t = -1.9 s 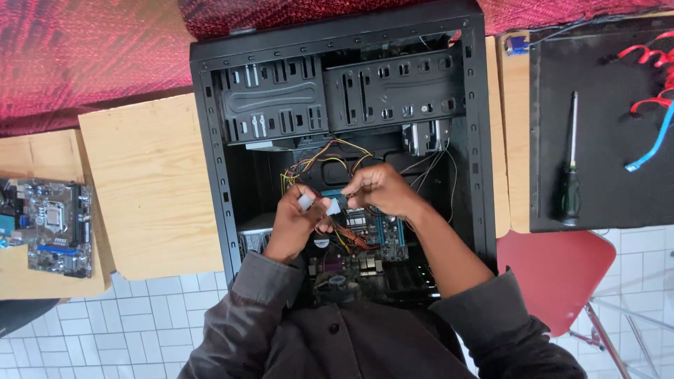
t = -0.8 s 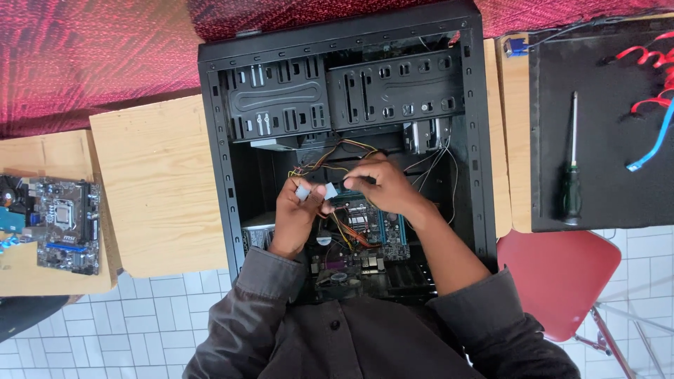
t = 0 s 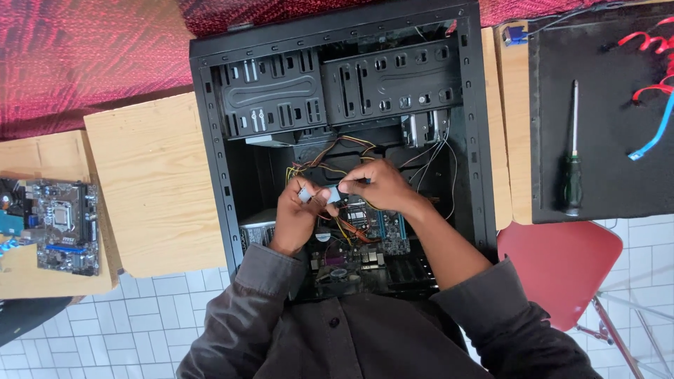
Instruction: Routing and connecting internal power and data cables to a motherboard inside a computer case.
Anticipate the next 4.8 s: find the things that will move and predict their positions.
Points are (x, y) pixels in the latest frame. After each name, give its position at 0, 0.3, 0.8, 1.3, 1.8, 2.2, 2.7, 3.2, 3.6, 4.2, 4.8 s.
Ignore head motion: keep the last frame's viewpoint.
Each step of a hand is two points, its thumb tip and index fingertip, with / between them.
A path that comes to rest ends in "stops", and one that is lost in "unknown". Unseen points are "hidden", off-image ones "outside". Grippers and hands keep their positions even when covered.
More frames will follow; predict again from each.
multicolored power cable with white Molex plugs: (320, 195) (318, 193) (319, 193) (316, 191) (318, 197) (316, 192) (311, 175) (291, 160) (276, 160) (279, 161) (290, 159)
thin fan cable with white connector: hidden hidden hidden hidden hidden hidden (427, 223) (427, 223) (427, 223) (433, 230) (386, 242)
left hand: (325, 191)/(317, 193) (323, 188)/(314, 192) (327, 188)/(316, 193) (329, 192)/(314, 190) (330, 198)/(313, 196) (326, 192)/(311, 192) (303, 177)/(303, 172) (292, 162)/(283, 147) (281, 169)/(280, 146) (284, 163)/(284, 149) (300, 163)/(294, 149)
right hand: (340, 186)/(340, 188) (338, 183)/(336, 186) (338, 182)/(331, 186) (339, 183)/(336, 185) (339, 188)/(340, 197) (340, 184)/(337, 193) (400, 142)/(395, 128) (440, 249)/(433, 234) (440, 203)/(459, 194) (434, 237)/(437, 225) (394, 251)/(392, 220)

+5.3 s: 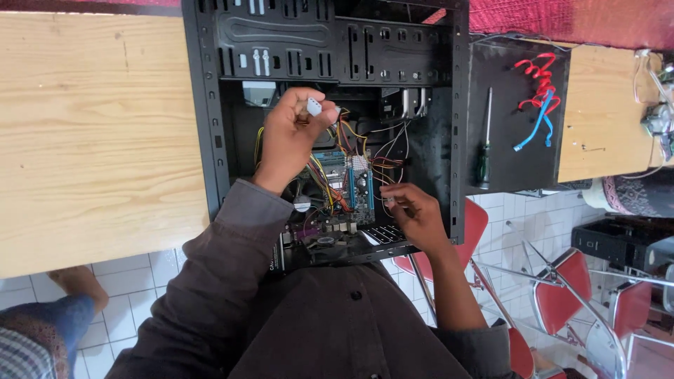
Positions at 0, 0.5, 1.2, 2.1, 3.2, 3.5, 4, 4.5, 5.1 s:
multicolored power cable with white Molex plugs: (321, 108) (330, 113) (335, 118) (344, 124) (367, 180) (367, 181) (371, 181) (372, 184) (369, 187)
thin fan cable with white connector: (390, 201) (407, 192) (407, 194) (412, 190) (378, 186) (378, 185) (383, 184) (380, 188) (377, 190)
left hand: (335, 114)/(323, 98) (340, 119)/(330, 100) (345, 133)/(340, 109) (345, 140)/(350, 115) (368, 186)/(376, 174) (368, 188)/(378, 174) (369, 186)/(378, 173) (370, 191)/(380, 178) (370, 194)/(381, 184)
right hand: (388, 204)/(382, 194) (400, 200)/(411, 179) (400, 201)/(414, 181) (399, 195)/(415, 179) (380, 193)/(384, 176) (382, 192)/(384, 176) (380, 195)/(384, 173) (384, 184)/(382, 200) (377, 182)/(375, 203)

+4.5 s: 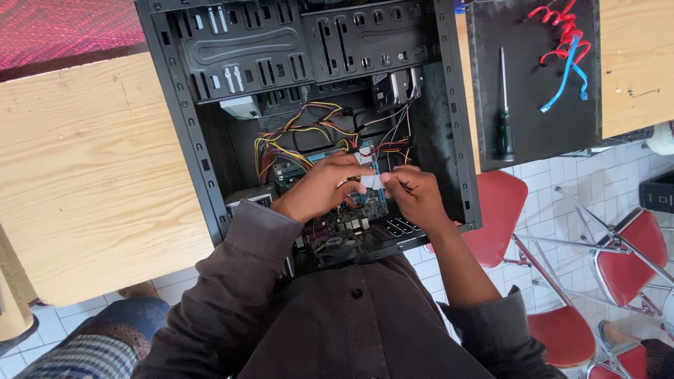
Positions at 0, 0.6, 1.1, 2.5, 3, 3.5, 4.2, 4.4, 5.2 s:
multicolored power cable with white Molex plugs: (366, 180) (363, 185) (382, 144) (365, 82) (354, 85) (349, 68) (410, 195) (403, 209) (420, 217)
thin fan cable with white connector: (378, 182) (372, 187) (387, 156) (372, 80) (361, 90) (360, 75) (431, 205) (422, 222) (447, 234)
left hand: (366, 188)/(375, 172) (366, 191)/(376, 178) (382, 185)/(391, 170) (363, 168)/(368, 166) (364, 173)/(369, 177) (376, 174)/(378, 165) (278, 200)/(276, 188) (283, 200)/(280, 185) (287, 200)/(285, 185)
right hand: (382, 177)/(383, 193) (372, 177)/(375, 198) (386, 171)/(382, 199) (376, 175)/(378, 191) (373, 180)/(381, 193) (383, 176)/(381, 178) (395, 196)/(394, 166) (394, 198)/(393, 175) (418, 187)/(417, 180)

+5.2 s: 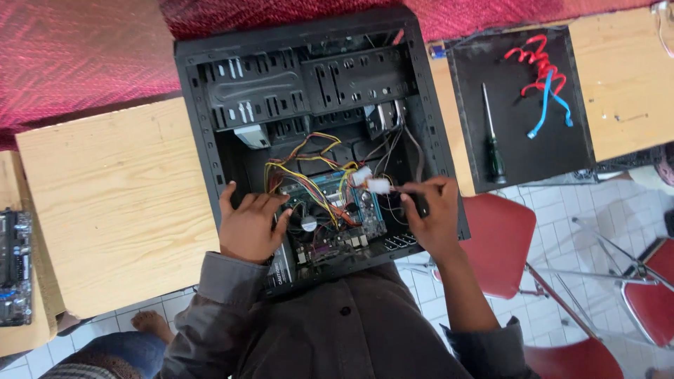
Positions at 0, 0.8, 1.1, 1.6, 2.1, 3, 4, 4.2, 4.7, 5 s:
multicolored power cable with white Molex plugs: (372, 183) (325, 142) stops
thin fan cable with white connector: (384, 186) (332, 140) stops
power cable with black SATA plug: hidden (354, 205) (354, 204) (324, 178) (318, 182) (284, 147) (281, 152) (283, 148) (280, 143) (283, 139)
left hand: (288, 210)/(287, 198) (287, 209)/(285, 197) (286, 209)/(286, 197) (297, 190)/(304, 182) (316, 190)/(334, 162) (288, 151)/(281, 133) (291, 156)/(281, 144) (295, 158)/(281, 140) (288, 151)/(278, 135) (291, 150)/(280, 133)
right hand: (405, 195)/(404, 189) (352, 217)/(351, 204) (359, 200)/(353, 198) (325, 182)/(328, 175) (334, 176)/(337, 166) (328, 164)/(321, 137) (293, 148)/(286, 134) (298, 148)/(290, 137) (297, 147)/(290, 135) (287, 154)/(287, 138)

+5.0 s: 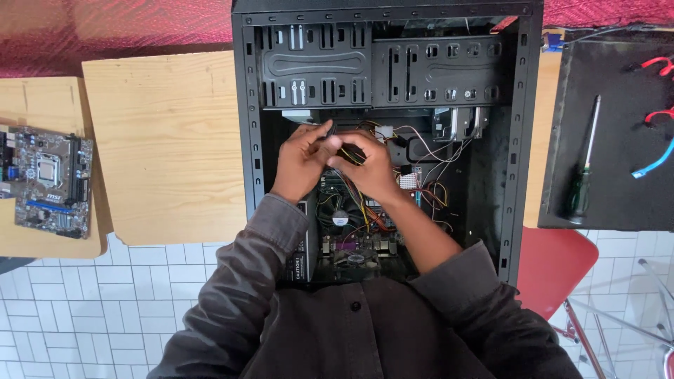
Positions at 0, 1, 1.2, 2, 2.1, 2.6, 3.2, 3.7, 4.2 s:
power cable with black SATA plug: (330, 131) (327, 133) (348, 122) (351, 155) (348, 157) (331, 138) (323, 135) stops
left hand: (337, 144)/(329, 122) (319, 146)/(326, 132) (289, 141)/(302, 126) (348, 136)/(349, 127) (346, 138)/(347, 129) (222, 121)/(225, 111) (299, 90)/(293, 80) (295, 92)/(289, 78) (294, 94)/(288, 78)
right hand: (330, 151)/(334, 133) (342, 140)/(337, 134) (357, 128)/(355, 120) (346, 166)/(348, 167) (342, 167)/(345, 171) (327, 143)/(344, 151) (319, 134)/(330, 142) (316, 132)/(330, 142) (312, 133)/(327, 147)

